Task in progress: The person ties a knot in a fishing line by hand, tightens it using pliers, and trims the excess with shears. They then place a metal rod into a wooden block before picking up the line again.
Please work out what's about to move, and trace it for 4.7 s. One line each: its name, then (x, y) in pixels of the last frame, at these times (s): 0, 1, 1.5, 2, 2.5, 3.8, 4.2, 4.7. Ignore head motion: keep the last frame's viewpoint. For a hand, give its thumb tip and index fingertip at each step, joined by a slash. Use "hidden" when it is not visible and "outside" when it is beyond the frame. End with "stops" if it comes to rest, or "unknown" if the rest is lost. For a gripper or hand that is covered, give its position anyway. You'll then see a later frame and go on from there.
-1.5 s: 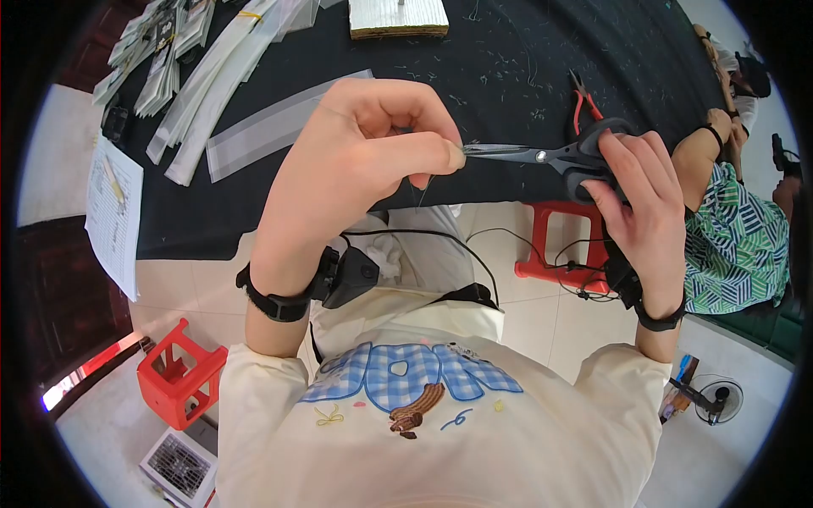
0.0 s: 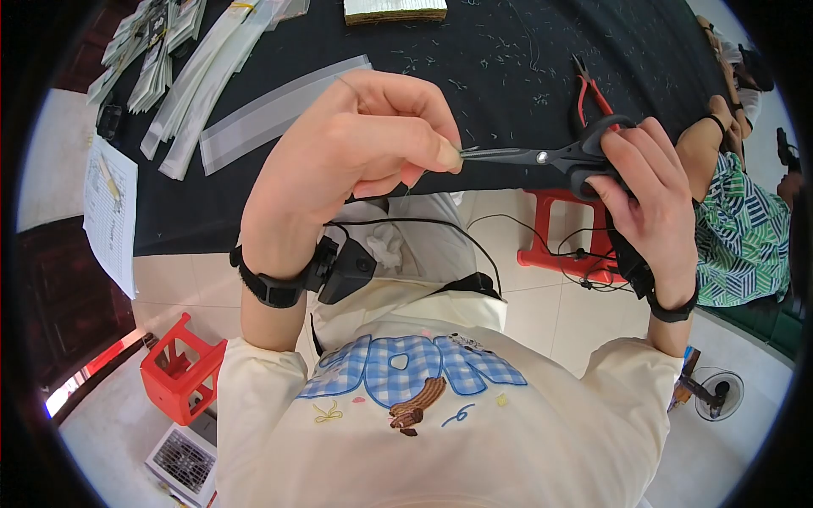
black-handled scissors: (559, 157) (557, 152) (561, 164) (506, 171) (497, 167) (491, 168) stops
fishing hooks with green line: (464, 151) (463, 141) (450, 89) (446, 70) (445, 63) (436, 58) (439, 57) (432, 54)
left hand: (451, 154)/(437, 162) (449, 148)/(441, 153) (431, 110)/(429, 111) (416, 92)/(424, 85) (416, 83)/(424, 77) (415, 80)/(414, 70) stops
right hand: (593, 179)/(601, 139) (588, 174)/(599, 136) (566, 211)/(577, 172) (520, 233)/(525, 208) (501, 233)/(509, 208) (484, 241)/(502, 216) (483, 239)/(498, 215) (499, 227)/(490, 207)

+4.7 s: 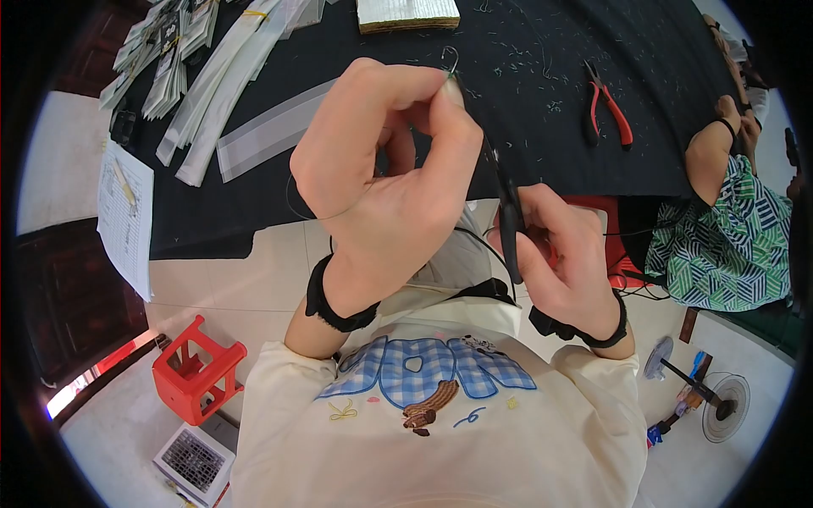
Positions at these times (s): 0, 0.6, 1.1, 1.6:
right hand: (516, 236)/(507, 217) (509, 233)/(501, 215) (500, 236)/(503, 221) (505, 240)/(493, 250)

